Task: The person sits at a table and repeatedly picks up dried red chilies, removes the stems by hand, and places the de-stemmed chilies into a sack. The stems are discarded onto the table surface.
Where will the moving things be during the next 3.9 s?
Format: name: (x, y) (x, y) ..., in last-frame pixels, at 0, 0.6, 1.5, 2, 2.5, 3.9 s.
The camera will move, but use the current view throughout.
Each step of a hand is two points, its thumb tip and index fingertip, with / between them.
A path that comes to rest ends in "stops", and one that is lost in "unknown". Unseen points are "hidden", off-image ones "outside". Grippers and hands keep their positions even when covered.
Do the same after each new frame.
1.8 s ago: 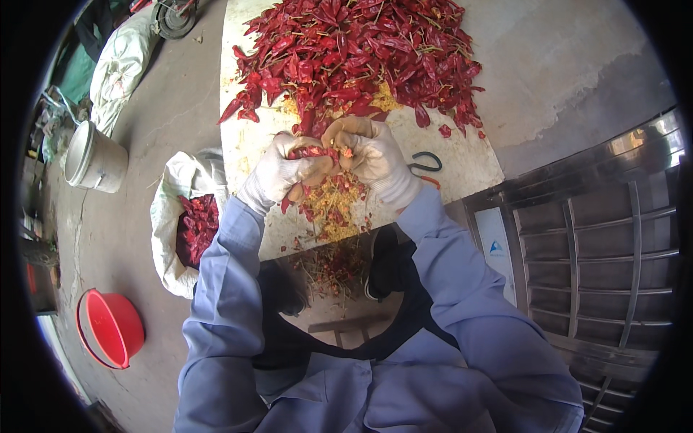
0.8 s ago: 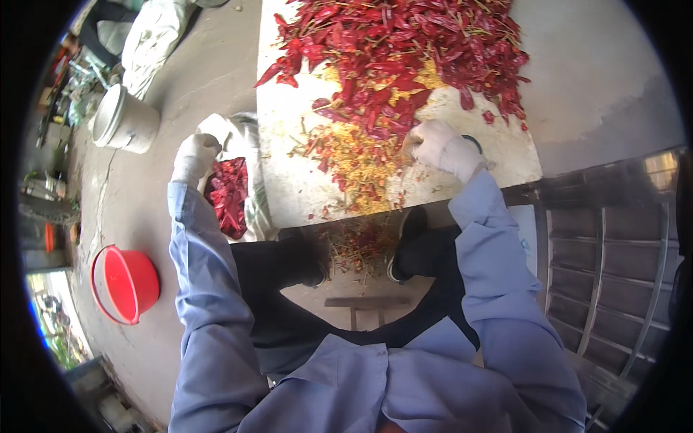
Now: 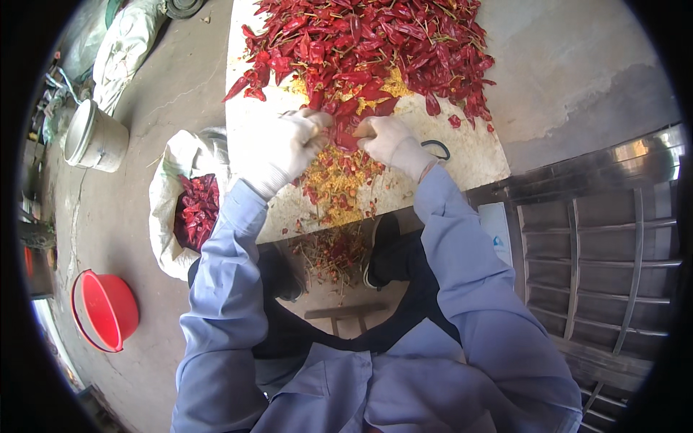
scissors with orange and black handles: (435, 150) (435, 150) (435, 150) (420, 159) (427, 156) (352, 146)
handful of dried red chilies: (328, 132) (334, 131) (331, 150) (307, 132) (307, 123) (310, 115)
left hand: (321, 136)/(323, 122) (336, 136)/(329, 119) (335, 154)/(336, 150) (313, 130)/(319, 123) (313, 121)/(317, 122) (312, 116)/(319, 115)
right hand: (361, 141)/(362, 135) (349, 129)/(340, 121) (354, 129)/(341, 134) (418, 137)/(417, 132) (430, 166)/(436, 162) (338, 156)/(351, 147)

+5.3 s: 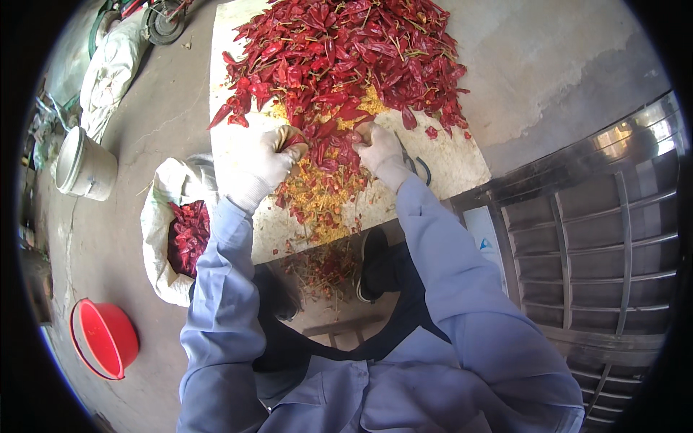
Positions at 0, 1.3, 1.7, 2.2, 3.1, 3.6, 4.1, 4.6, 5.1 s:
handful of dried red chilies: (295, 141) (281, 128) (277, 128) (314, 141) (333, 143) (326, 140) (313, 174) (187, 187) hidden
left hand: (299, 147)/(300, 141) (284, 138)/(277, 122) (283, 137)/(275, 124) (318, 148)/(309, 140) (331, 151)/(321, 147) (336, 150)/(330, 153) (315, 176)/(325, 159) (194, 199)/(189, 193) (260, 160)/(262, 153)
right hand: (356, 146)/(359, 133) (355, 159)/(337, 149) (357, 161)/(353, 148) (335, 143)/(332, 135) (346, 141)/(338, 135) (347, 136)/(339, 130) (336, 140)/(325, 143) (338, 151)/(333, 150) (371, 154)/(371, 153)

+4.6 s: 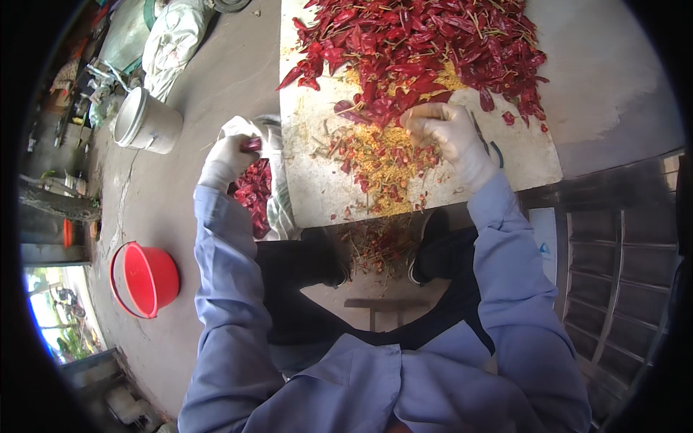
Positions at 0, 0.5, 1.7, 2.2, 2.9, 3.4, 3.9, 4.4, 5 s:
handful of dried red chilies: hidden hidden (416, 110) (412, 119) (396, 130) (352, 107) (341, 102) (368, 120) (369, 108)
left hand: (257, 156)/(252, 150) (329, 123)/(332, 117) (424, 127)/(423, 118) (420, 127)/(423, 122) (401, 136)/(396, 133) (356, 93)/(364, 90) (349, 100)/(349, 99) (367, 100)/(371, 105) (387, 109)/(380, 99)
right hand: (410, 122)/(405, 121) (445, 130)/(445, 130) (430, 111)/(438, 113) (423, 114)/(427, 111) (413, 115)/(410, 113) (419, 114)/(424, 114) (397, 124)/(392, 120) (383, 113)/(379, 100) (386, 103)/(383, 93)

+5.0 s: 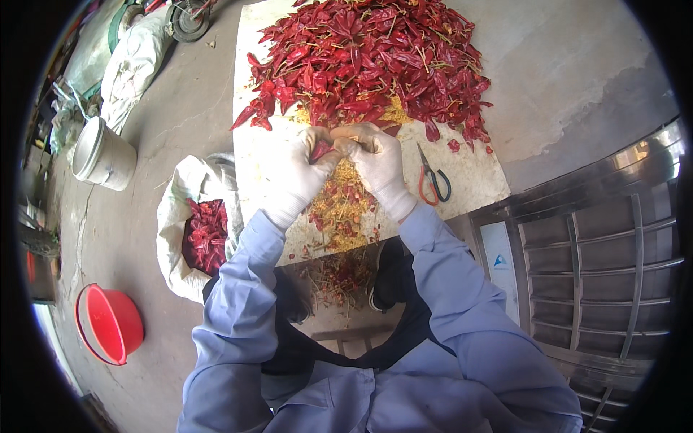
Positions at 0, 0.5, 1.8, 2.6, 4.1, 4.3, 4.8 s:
scissors with orange and black handles: (429, 175) (429, 175) (415, 159) (357, 172) (426, 168) (424, 167) (428, 171)
handful of dried red chilies: (322, 150) (330, 168) (310, 139) (311, 147) (288, 139) (288, 135) (296, 145)
left hand: (339, 151)/(332, 142) (338, 171)/(339, 156) (319, 145)/(313, 139) (324, 147)/(321, 143) (298, 141)/(308, 127) (300, 141)/(307, 131) (303, 149)/(306, 144)
right hand: (338, 145)/(335, 135) (348, 141)/(342, 146) (412, 173)/(411, 170) (346, 185)/(360, 171) (418, 169)/(428, 169) (421, 162)/(427, 156) (366, 150)/(356, 138)

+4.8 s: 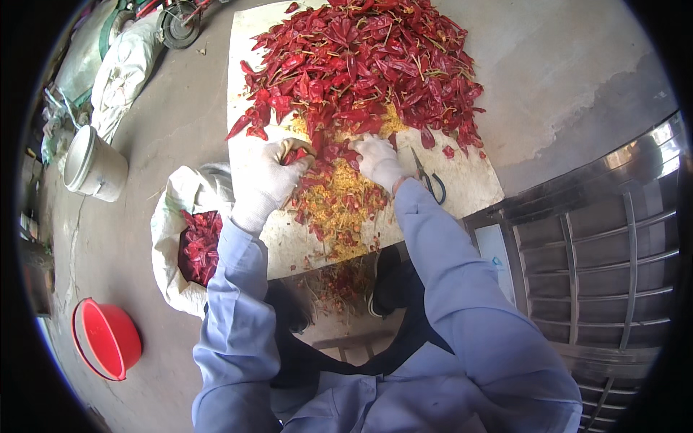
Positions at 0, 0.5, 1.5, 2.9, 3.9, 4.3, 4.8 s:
handful of dried red chilies: (296, 156) (330, 164) (332, 161) hidden hidden hidden hidden
thin wooden stick: hidden hidden hidden hidden (342, 179) (363, 166) (367, 171)
left hand: (303, 160)/(306, 154) (325, 168)/(329, 149) (349, 171)/(337, 159) (281, 164)/(281, 149) (332, 160)/(333, 161) (334, 169)/(333, 152) (334, 169)/(332, 171)
right hand: (362, 158)/(352, 147) (334, 171)/(332, 151) (349, 148)/(342, 140) (356, 203)/(353, 205) (343, 165)/(343, 150) (346, 151)/(339, 145) (353, 151)/(343, 144)

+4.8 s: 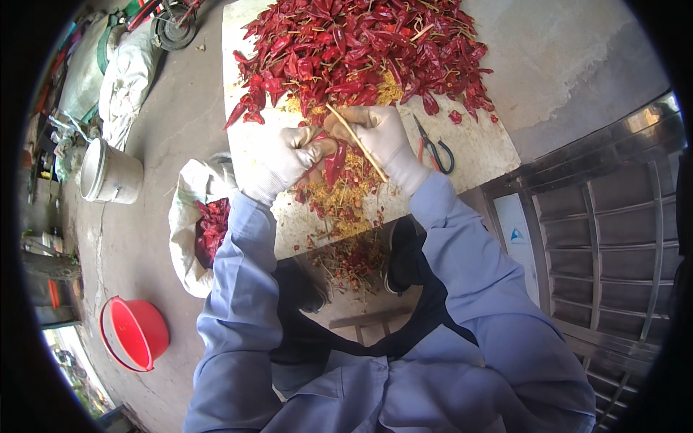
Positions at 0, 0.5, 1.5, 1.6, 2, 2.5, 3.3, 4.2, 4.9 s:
dried red chili: (318, 136) (320, 131) (317, 129) (316, 134) (342, 178) (271, 144) (284, 134) hidden hidden
thin wooden stick: (357, 143) (365, 123) (355, 130) (358, 125) (373, 121) hidden hidden hidden hidden
dried red chili: hidden hidden hidden hidden (352, 132) (352, 132) (328, 120) hidden hidden
left hand: (321, 144)/(321, 147) (326, 137)/(320, 147) (338, 131)/(337, 143) (338, 132)/(336, 142) (348, 177)/(351, 166) (281, 150)/(275, 141) (305, 129)/(300, 114) (207, 205)/(203, 200) (317, 150)/(316, 135)
right hand: (340, 125)/(330, 118) (347, 113)/(336, 107) (339, 109)/(333, 101) (340, 110)/(334, 103) (354, 108)/(348, 100) (348, 188)/(344, 183) (334, 128)/(338, 119) (341, 124)/(333, 120) (353, 122)/(350, 124)

